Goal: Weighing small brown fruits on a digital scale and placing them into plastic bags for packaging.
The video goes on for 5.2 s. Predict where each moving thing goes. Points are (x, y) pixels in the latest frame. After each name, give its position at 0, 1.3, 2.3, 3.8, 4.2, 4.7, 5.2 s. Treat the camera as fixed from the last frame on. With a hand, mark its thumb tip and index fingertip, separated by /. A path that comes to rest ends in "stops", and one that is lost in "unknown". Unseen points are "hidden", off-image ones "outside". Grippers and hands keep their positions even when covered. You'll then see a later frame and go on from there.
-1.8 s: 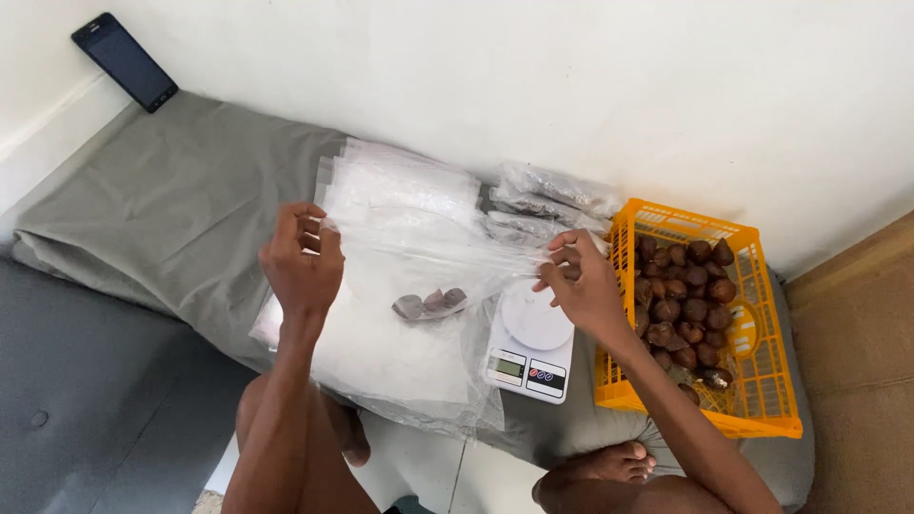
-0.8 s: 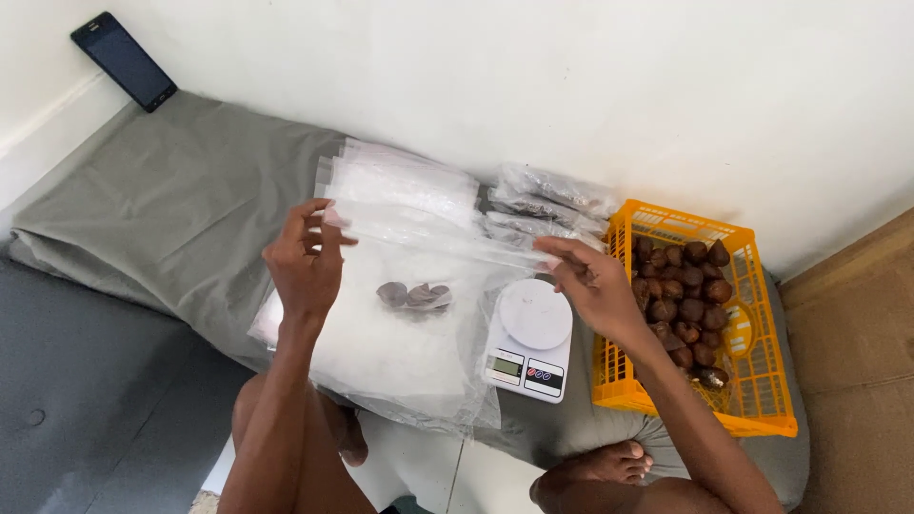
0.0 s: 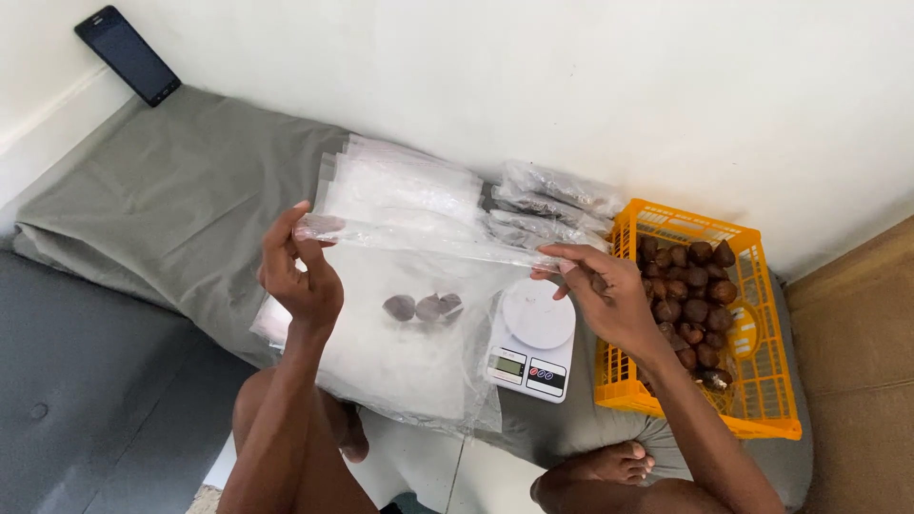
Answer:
clear plastic bag with three brown fruits: (424, 300) (438, 300) (439, 315) (433, 297) (436, 303) stops
left hand: (296, 232)/(300, 211) (406, 286)/(400, 263) (417, 311)/(418, 297) (382, 296)/(385, 279) (380, 309)/(389, 295) (389, 311)/(386, 313) (390, 314)/(394, 289)
right hand: (563, 265)/(540, 247) (518, 318)/(489, 317) (476, 379)/(475, 371) (472, 288)/(470, 275) (468, 296)/(475, 293) (476, 299)/(474, 292) (476, 303)/(467, 279)

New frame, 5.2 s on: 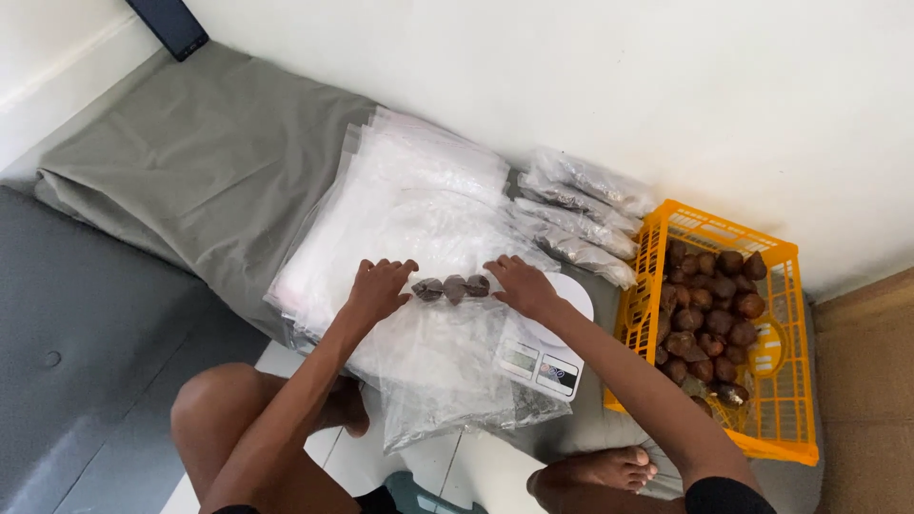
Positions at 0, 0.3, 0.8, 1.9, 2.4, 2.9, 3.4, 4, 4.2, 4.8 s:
left hand: (406, 297)/(412, 272) (406, 291)/(409, 275) (410, 296)/(414, 285) (407, 317)/(414, 314) (399, 311)/(399, 296) (395, 300)/(399, 294) (396, 294)/(402, 297) (398, 285)/(400, 293) (392, 293)/(396, 292) (402, 311)/(408, 294)
right hand: (494, 295)/(487, 269) (495, 291)/(493, 276) (496, 287)/(487, 278) (499, 306)/(492, 291) (499, 299)/(497, 287) (499, 292)/(489, 282) (495, 302)/(497, 301) (494, 308)/(496, 296) (495, 303)/(497, 293) (500, 309)/(496, 302)

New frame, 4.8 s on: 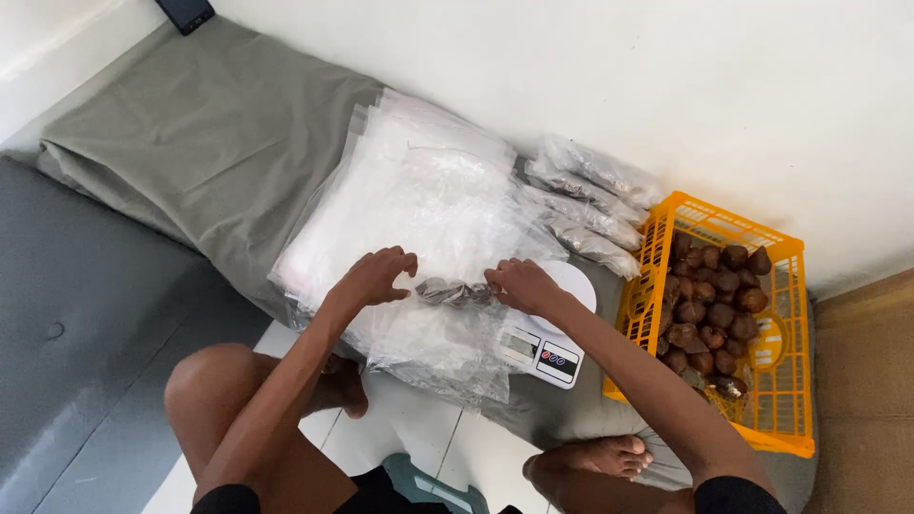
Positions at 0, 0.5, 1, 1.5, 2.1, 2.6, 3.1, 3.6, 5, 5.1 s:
left hand: (405, 293)/(411, 277) (405, 278)/(412, 263) (402, 273)/(410, 267) (402, 279)/(409, 279) (404, 289)/(413, 268) (405, 292)/(413, 271) (407, 283)/(415, 262) (404, 280)/(414, 266) (405, 298)/(415, 269) (404, 301)/(413, 277)

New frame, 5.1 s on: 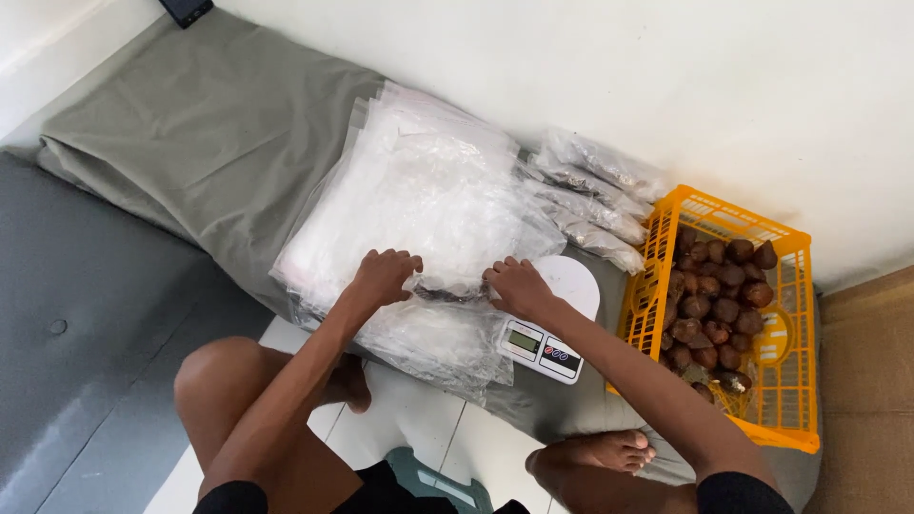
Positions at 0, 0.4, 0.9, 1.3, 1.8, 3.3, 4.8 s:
clear plastic bag with three brown fruits: (451, 293) (452, 292) (457, 280) (497, 281) (522, 305) (620, 210) (613, 181)
left hand: (406, 296)/(416, 272) (405, 299)/(414, 279) (406, 285)/(409, 257) (443, 290)/(432, 286) (472, 319)/(459, 307) (582, 193)/(562, 186) (580, 167)/(578, 139)
right hand: (495, 302)/(491, 279) (494, 307)/(491, 279) (497, 311)/(500, 276) (554, 300)/(557, 285) (579, 330)/(573, 310) (665, 230)/(676, 224) (635, 189)/(664, 182)

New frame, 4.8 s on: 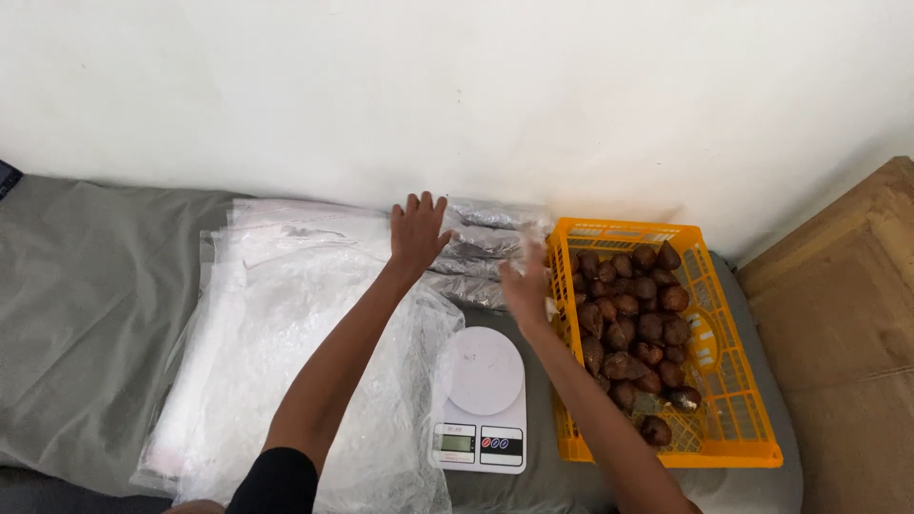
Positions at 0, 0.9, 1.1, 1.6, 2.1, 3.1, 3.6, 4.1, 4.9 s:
clear plastic bag with three brown fruits: (484, 243) (465, 257) stops
empty clear plastic bag: (331, 374) (331, 374) (331, 374) (331, 374) (331, 374) (323, 379) (313, 379) (303, 377) (309, 341)
left hand: (451, 232)/(439, 206) (369, 366)/(371, 342) (359, 416)/(361, 385) (360, 423)/(365, 383) (357, 416)/(369, 376) (294, 426)/(319, 407) (342, 439)/(342, 383) (287, 414)/(299, 413) (247, 439)/(218, 378)
right hand: (499, 255)/(530, 233) (457, 333)/(443, 305) (440, 353)/(424, 329) (439, 385)/(423, 362) (469, 379)/(465, 358) (421, 305)/(427, 297) (411, 374)/(406, 393) (406, 400)/(397, 339) (399, 387)/(399, 383)

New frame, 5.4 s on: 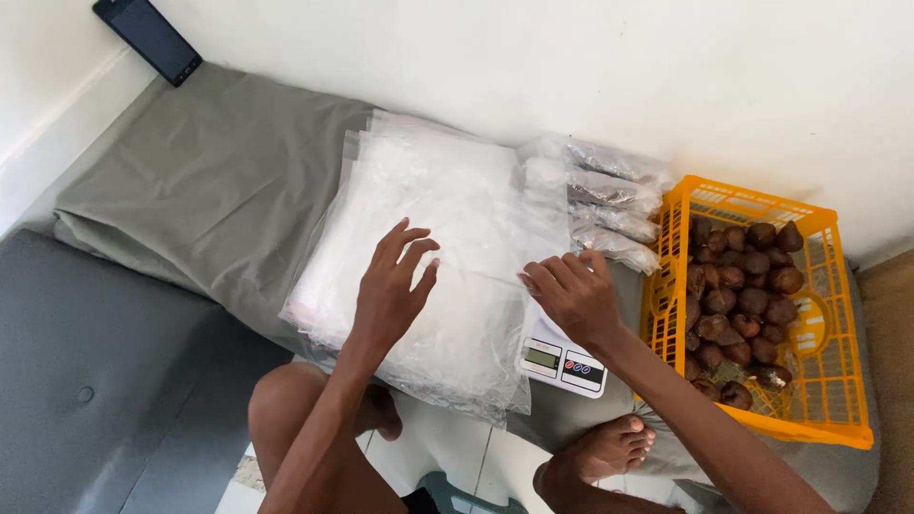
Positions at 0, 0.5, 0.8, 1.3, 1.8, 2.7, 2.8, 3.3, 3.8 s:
empty clear plastic bag: (464, 221) (485, 224) (475, 273) (505, 235) (531, 188) (472, 242) (463, 258) (460, 268) (460, 268)
left hand: (436, 262)/(437, 249) (417, 267)/(421, 260) (410, 255)/(416, 249) (469, 271)/(475, 263) (432, 247)/(445, 252) (447, 275)/(425, 222) (439, 270)/(417, 228) (424, 295)/(400, 255) (499, 325)/(498, 271)
right hand: (527, 276)/(529, 271) (568, 259)/(563, 256) (557, 255)/(563, 254) (492, 279)/(500, 237) (565, 248)/(598, 239) (545, 285)/(554, 288) (547, 286)/(553, 287) (644, 276)/(634, 259) (838, 271)/(836, 266)

